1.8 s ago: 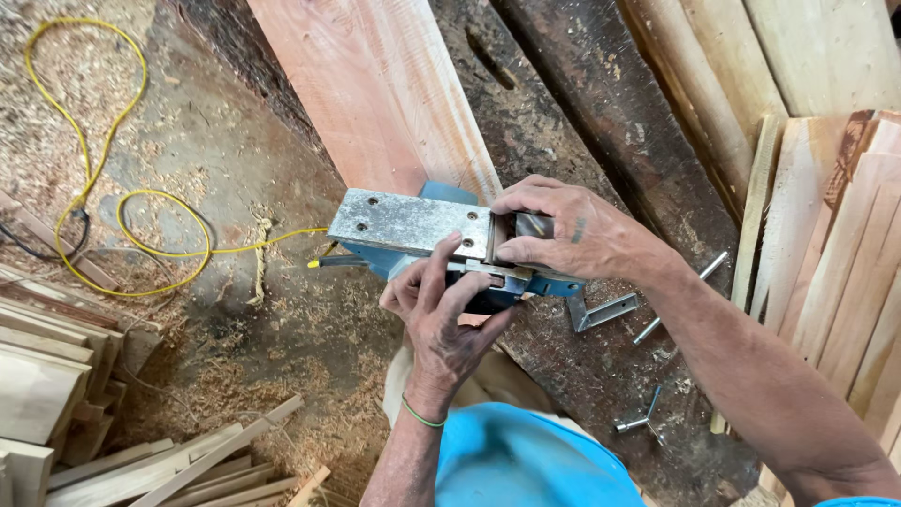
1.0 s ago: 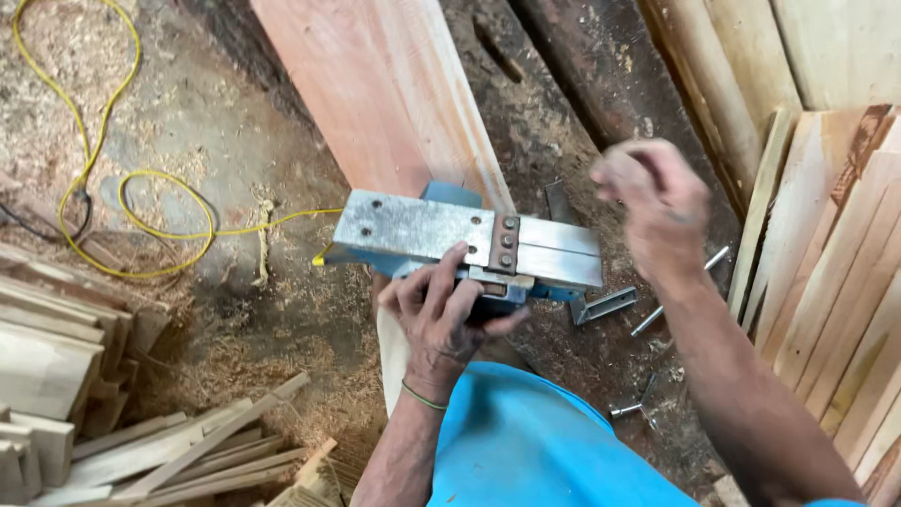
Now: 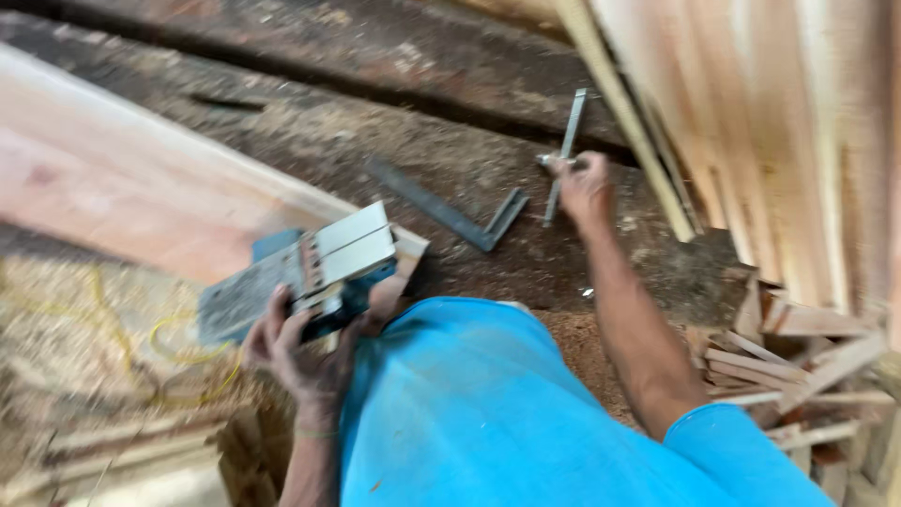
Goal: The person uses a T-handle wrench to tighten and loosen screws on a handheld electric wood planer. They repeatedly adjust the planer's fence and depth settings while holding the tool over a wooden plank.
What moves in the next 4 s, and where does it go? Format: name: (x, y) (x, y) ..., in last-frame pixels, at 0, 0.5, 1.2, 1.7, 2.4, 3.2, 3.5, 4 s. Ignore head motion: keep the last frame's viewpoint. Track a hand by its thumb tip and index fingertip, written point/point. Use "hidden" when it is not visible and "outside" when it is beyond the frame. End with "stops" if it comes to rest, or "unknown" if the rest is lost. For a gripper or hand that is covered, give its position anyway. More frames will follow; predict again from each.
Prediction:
blue electric wood planer: (298, 277) (303, 274) (312, 273) (307, 271) (298, 271) (279, 273) (291, 278) (295, 279)
long T-handle socket wrench: (565, 161) (121, 249) outside outside (22, 275) (159, 194) (192, 202) (182, 189)
left hand: (365, 316)/(309, 311) (377, 311)/(335, 307) (382, 315)/(339, 306) (383, 312)/(343, 297) (351, 308)/(342, 288) (324, 305)/(306, 293) (327, 305)/(313, 308) (343, 312)/(322, 314)
right hand: (556, 162)/(580, 163) (429, 168)/(429, 172) (240, 242)/(261, 222) (291, 229)/(316, 215) (309, 218)/(325, 214) (352, 192)/(365, 205) (363, 210)/(374, 220) (346, 224)/(358, 225)

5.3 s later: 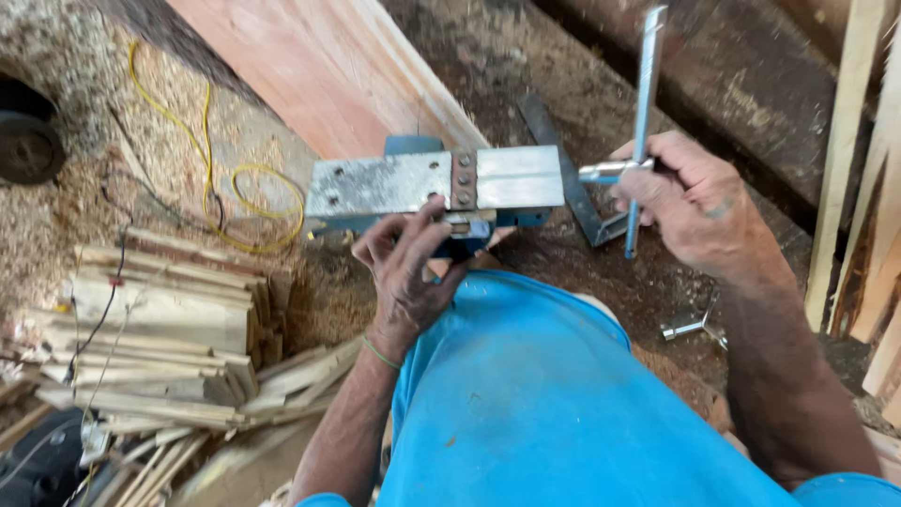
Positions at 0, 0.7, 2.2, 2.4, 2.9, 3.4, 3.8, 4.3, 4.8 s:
blue electric wood planer: (434, 190) (410, 188) (442, 200) (440, 207) (425, 211) (421, 210) (421, 214) (416, 214) (431, 223)
long T-handle socket wrench: (638, 162) (445, 195) (704, 200) stops
small Y-shaped socket wrench: (701, 325) (701, 325) (717, 307) (744, 283) (484, 181) (461, 153) (456, 142) (470, 151) (500, 156)
left hand: (465, 264)/(448, 228) (464, 260)/(443, 225) (474, 265)/(450, 234) (481, 272)/(455, 245) (478, 276)/(451, 254) (476, 277)/(448, 262) (479, 280)/(450, 264) (351, 275)/(317, 260) (368, 213)/(363, 203)
right hand: (628, 180)/(620, 175) (486, 192)/(450, 178) (699, 314)/(696, 303) (723, 285)/(713, 284) (499, 230)/(480, 184) (486, 192)/(463, 158) (500, 179)/(462, 154) (507, 188)/(463, 170) (501, 195)/(479, 169)

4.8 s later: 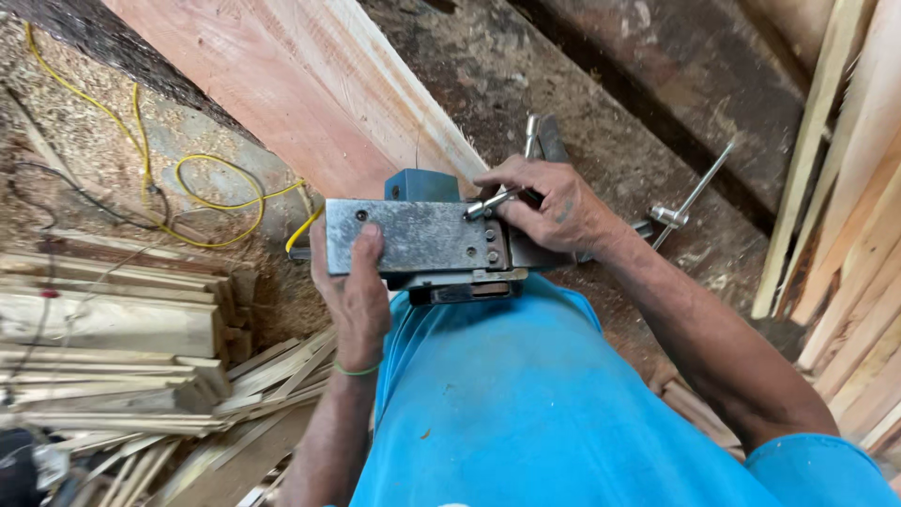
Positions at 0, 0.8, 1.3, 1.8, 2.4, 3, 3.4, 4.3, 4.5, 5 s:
blue electric wood planer: (434, 239) (473, 234) (464, 263) (446, 268) (443, 249) (429, 225) (434, 227) (436, 224) (436, 222) (430, 217)
small Y-shaped socket wrench: (518, 183) (587, 233) (553, 235) (550, 258) (602, 249) (587, 241) (587, 238) (566, 225) (545, 235) (513, 244)
left hand: (366, 231)/(358, 217) (386, 265)/(368, 229) (401, 303)/(362, 276) (356, 256)/(360, 236) (499, 311)/(489, 289) (484, 288)/(499, 278) (491, 289)/(494, 281) (488, 289)/(494, 282) (488, 285)/(495, 279) (495, 283)/(497, 277)
right hand: (505, 209)/(483, 181) (540, 279)/(555, 222) (524, 289)/(537, 232) (524, 294)/(532, 222) (584, 263)/(581, 237) (579, 247)/(562, 233) (584, 249)/(561, 235) (563, 249)/(547, 238) (554, 257)/(538, 248) (551, 254)/(524, 248)

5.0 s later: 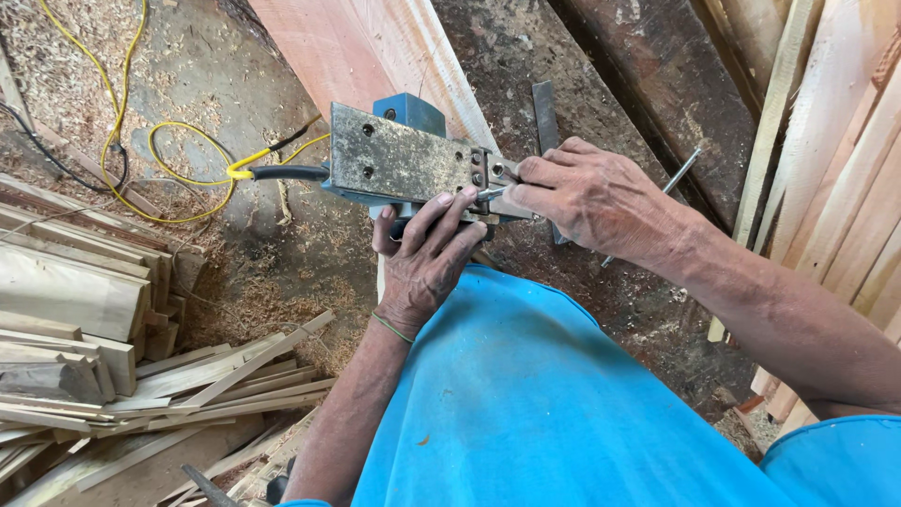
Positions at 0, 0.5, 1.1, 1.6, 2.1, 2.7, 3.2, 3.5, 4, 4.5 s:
blue electric wood planer: (422, 163) (423, 164) (420, 166) (418, 171) (415, 171) (414, 170) (420, 170) (415, 178) stops
small Y-shaped socket wrench: (504, 190) (502, 179) (510, 177) (514, 191) (510, 190) (512, 196) (508, 203) (510, 202) (499, 184) (517, 216)
left hand: (473, 242)/(478, 234) (474, 241)/(478, 233) (487, 244)/(474, 233) (492, 203)/(489, 194) (492, 205)/(491, 195) (491, 205)/(489, 202) (491, 208)/(490, 201) (494, 204)/(496, 194) (492, 210)/(494, 206) (494, 220)/(501, 205)
right hand: (538, 204)/(513, 196) (521, 195)/(492, 187) (506, 185)/(543, 199) (543, 160)/(544, 131) (552, 211)/(549, 191) (513, 206)/(546, 232) (515, 213)/(538, 196) (507, 176)/(540, 220) (501, 191)/(535, 203) (518, 229)/(555, 203)

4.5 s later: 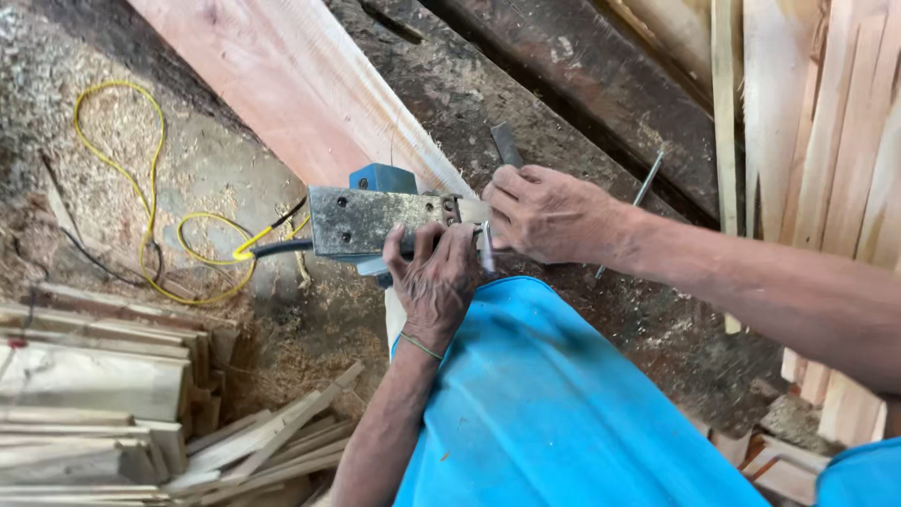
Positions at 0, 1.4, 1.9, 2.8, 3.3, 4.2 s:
blue electric wood planer: (394, 223) (399, 227) (398, 194) (385, 195) (389, 192) (389, 182)
small Y-shaped socket wrench: (484, 232) (511, 223) (510, 189) (512, 162) (467, 170) (452, 158)
left hand: (469, 240)/(471, 225) (474, 285)/(446, 274) (429, 244)/(384, 224) (437, 238)/(387, 232) (457, 243)/(419, 239) (466, 243)/(419, 229)
right hand: (487, 243)/(516, 214) (505, 235)/(512, 239) (499, 202)/(480, 191) (507, 176)/(495, 164) (496, 169)/(466, 162) (478, 177)/(466, 152)

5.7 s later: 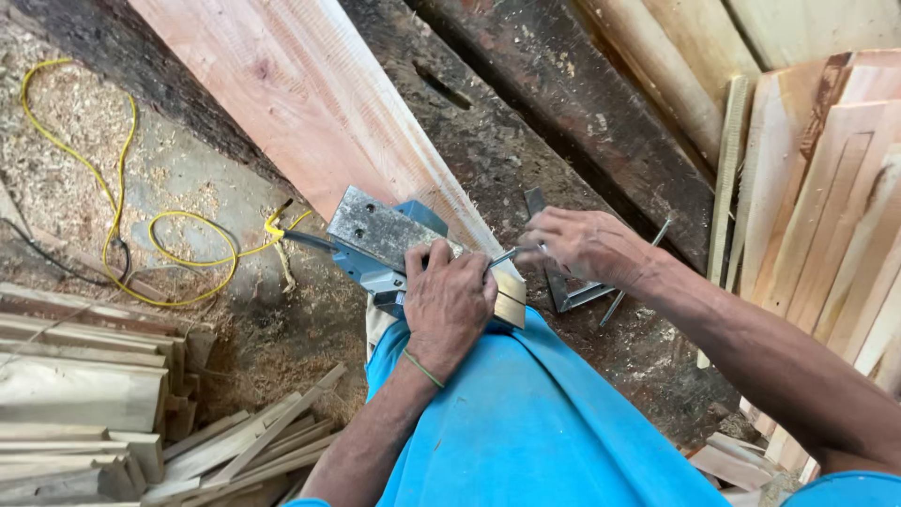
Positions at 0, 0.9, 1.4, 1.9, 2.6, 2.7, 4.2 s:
small Y-shaped socket wrench: (524, 253) (512, 256) (512, 260) (510, 263) (499, 225) (505, 246) (540, 239)
left hand: (492, 270)/(482, 267) (493, 272)/(480, 271) (495, 271)/(483, 270) (494, 269)/(483, 267) (495, 267)/(485, 263) (495, 268)/(487, 261) (477, 321)/(431, 302)
right hand: (535, 253)/(532, 234) (530, 254)/(499, 228) (519, 264)/(513, 214) (523, 245)/(526, 218) (545, 269)/(497, 244) (528, 261)/(495, 235) (537, 257)/(544, 231)

